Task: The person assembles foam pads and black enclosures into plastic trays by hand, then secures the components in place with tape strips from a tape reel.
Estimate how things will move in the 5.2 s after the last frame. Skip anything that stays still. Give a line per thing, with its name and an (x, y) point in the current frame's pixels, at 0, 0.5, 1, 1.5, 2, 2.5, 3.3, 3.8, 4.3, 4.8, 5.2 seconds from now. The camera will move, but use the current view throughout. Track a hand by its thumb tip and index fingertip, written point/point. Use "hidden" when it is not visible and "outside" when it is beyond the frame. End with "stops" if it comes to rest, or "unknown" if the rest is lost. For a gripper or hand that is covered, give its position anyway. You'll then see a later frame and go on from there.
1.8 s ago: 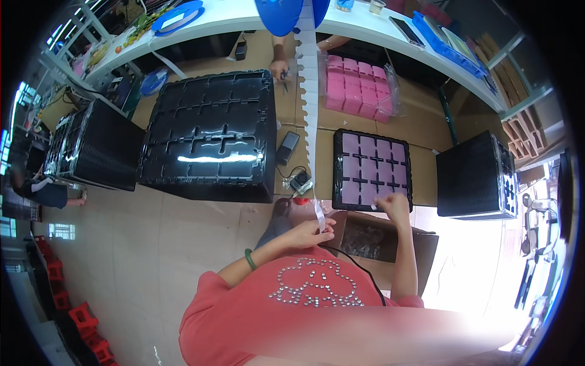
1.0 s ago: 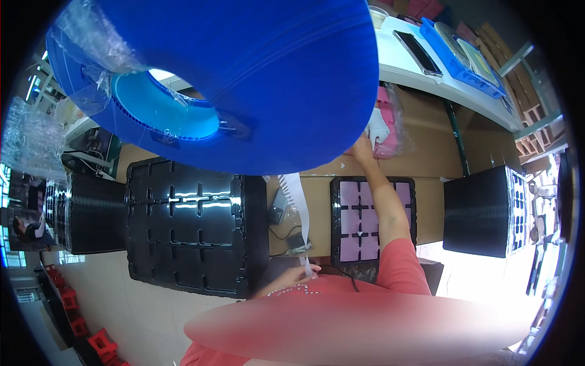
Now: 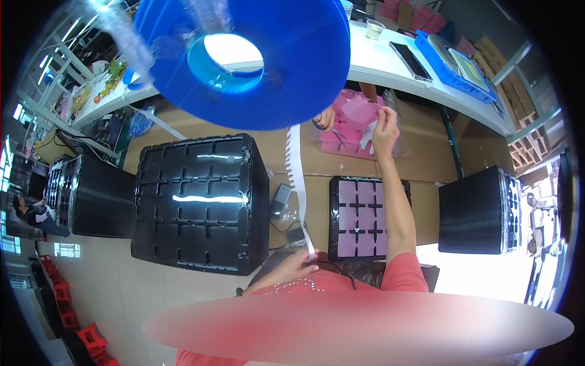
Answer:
white tape strip: (298, 183) (146, 229) stops
pink foam sheet: (358, 112) (334, 252) (157, 164) (90, 284) (87, 213) (75, 211) (55, 192) hidden hidden (55, 293) (74, 219)
left hand: (318, 268)/(318, 251) (301, 278)/(303, 278) (85, 236)/(79, 229) (121, 211)/(122, 200) (93, 151)/(95, 139) (91, 169)/(83, 162) (33, 137)/(30, 128) (110, 210)/(111, 204) (118, 216)/(120, 208) (120, 202)/(120, 195) (85, 188)/(79, 180)
right hand: (380, 112)/(381, 109) (318, 286)/(324, 287) (233, 208)/(191, 204) (235, 199)/(213, 187) (198, 146)/(188, 129) (133, 170)/(97, 140) (156, 89)/(137, 64) (207, 227)/(182, 215) (212, 227)/(207, 219) (222, 186)/(212, 181) (193, 150)/(170, 139)

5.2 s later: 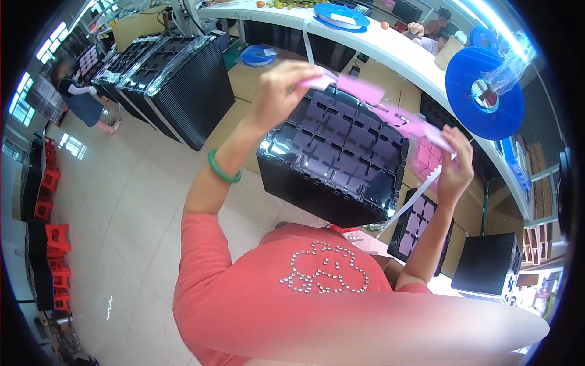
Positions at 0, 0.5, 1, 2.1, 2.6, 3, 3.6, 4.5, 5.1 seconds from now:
pink foam sheet: (384, 107) (357, 125) (349, 137) (346, 143) (347, 145) (341, 145) (342, 148) (339, 157) (414, 252)
black plastic tray: (338, 146) (338, 146) (338, 146) (338, 146) (338, 146) (338, 146) (341, 150) (337, 160) (412, 250)
left hand: (309, 83)/(321, 73) (295, 137)/(307, 129) (283, 144)/(295, 136) (318, 102)/(319, 103) (276, 155)/(290, 152) (269, 163)/(280, 164) (290, 120)/(305, 113) (278, 121)/(284, 118) (367, 231)/(375, 213)
right hand: (443, 146)/(444, 134) (403, 186)/(401, 177) (392, 203)/(391, 190) (401, 145)/(395, 134) (388, 211)/(380, 196) (387, 216)/(379, 201) (405, 184)/(402, 165) (398, 178)/(398, 181) (455, 296)/(450, 290)

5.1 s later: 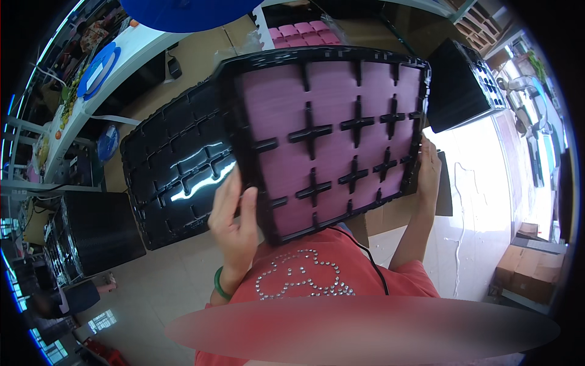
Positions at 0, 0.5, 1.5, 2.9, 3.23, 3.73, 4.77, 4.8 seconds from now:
white tape strip: (263, 27) (263, 27) (263, 27) (298, 59) (322, 78) (265, 117) (162, 191) (161, 191)
pink foam sheet: (333, 146) (410, 157) (417, 166) (349, 112) stops
black plastic tray: (329, 146) (410, 157) (416, 166) (348, 113) stops
small white tape piece: hidden hidden hidden hidden hidden (292, 129) (222, 159) (221, 161)
left hand: (250, 191)/(238, 168) (373, 163)/(367, 152) (377, 179)/(373, 170) (298, 114)/(289, 109) (305, 155)/(314, 155) (276, 188)/(284, 185) (269, 205)/(278, 205) (268, 205)/(277, 204)
right hand: (427, 140)/(418, 137) (456, 158)/(449, 165) (459, 159)/(456, 165) (321, 108)/(314, 104) (309, 127)/(299, 129) (296, 127)/(294, 129) (227, 157)/(224, 155) (227, 157)/(224, 156)

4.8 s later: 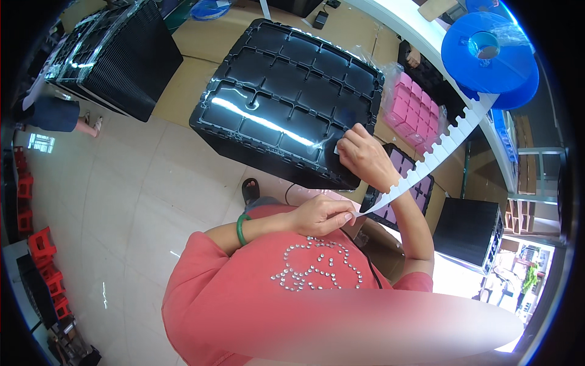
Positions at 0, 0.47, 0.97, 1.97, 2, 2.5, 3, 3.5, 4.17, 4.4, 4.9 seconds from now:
white tape strip: (428, 165) (427, 168) (371, 166) (402, 150) (403, 149) (413, 145) (421, 155) (429, 154) (429, 152) (428, 152) (418, 141)
small white tape piece: (336, 149) (364, 173) hidden hidden hidden hidden hidden hidden hidden hidden hidden
left hand: (349, 217)/(350, 222) (349, 222)/(350, 227) (352, 231)/(352, 238) (337, 200)/(339, 215) (336, 197)/(338, 214) (336, 193)/(340, 207) (338, 209)/(341, 219) (338, 200)/(339, 213) (339, 201)/(339, 216) (336, 198)/(338, 213) (331, 183)/(335, 197)
right hand: (342, 152)/(344, 149) (372, 177)/(373, 175) (357, 261)/(361, 264) (345, 216)/(344, 213) (357, 210)/(352, 205) (368, 192)/(368, 189) (379, 89)/(381, 88) (371, 82)/(374, 83) (369, 83)/(372, 82) (381, 96)/(382, 98) (379, 170)/(375, 167)

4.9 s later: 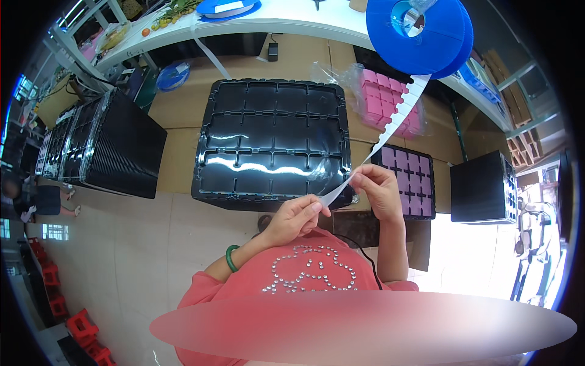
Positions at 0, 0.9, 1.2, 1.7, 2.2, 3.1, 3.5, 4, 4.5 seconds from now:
white tape strip: (388, 133) (348, 109) (327, 113) (335, 118) (306, 86) (272, 64) (274, 62) (320, 90) (320, 114)
small white tape piece: hidden (278, 98) (298, 109) hidden hidden hidden hidden hidden hidden
left hand: (317, 206)/(326, 216) (254, 188)/(266, 197) (237, 180)/(243, 196) (242, 177)/(247, 192) (235, 170)/(245, 179) (223, 103)/(215, 97) (230, 92)/(222, 93) (230, 134)/(246, 119) (285, 184)/(282, 184)
right hand: (355, 179)/(352, 177) (285, 96)/(287, 101) (299, 103)/(304, 108) (373, 193)/(370, 192) (259, 113)/(260, 105) (224, 86)/(226, 79) (230, 81)/(228, 77) (268, 127)/(265, 121) (309, 169)/(297, 164)

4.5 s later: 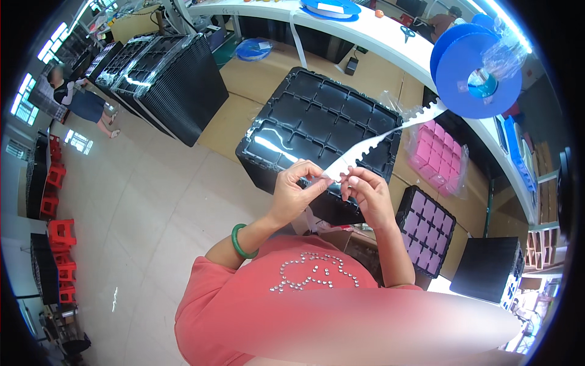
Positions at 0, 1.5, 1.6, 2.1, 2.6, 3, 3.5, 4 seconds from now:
white tape strip: (377, 141) (390, 186) (395, 189) (397, 196) (440, 232) (398, 176) stops
pink foam sheet: hidden hidden hidden hidden hidden hidden (444, 172) (458, 185)
left hand: (327, 183)/(324, 182) (233, 220)/(232, 215) (232, 221)/(233, 215) (233, 227)/(233, 221) (318, 290)/(347, 277) (325, 263)/(328, 259) (308, 233)/(309, 232) (320, 232)/(321, 231)
right hand: (352, 178)/(343, 171) (268, 141)/(273, 140) (269, 145)/(271, 144) (267, 149)/(273, 148) (382, 305)/(386, 308) (445, 214)/(446, 213) (435, 182)/(433, 181) (434, 174)/(434, 172)

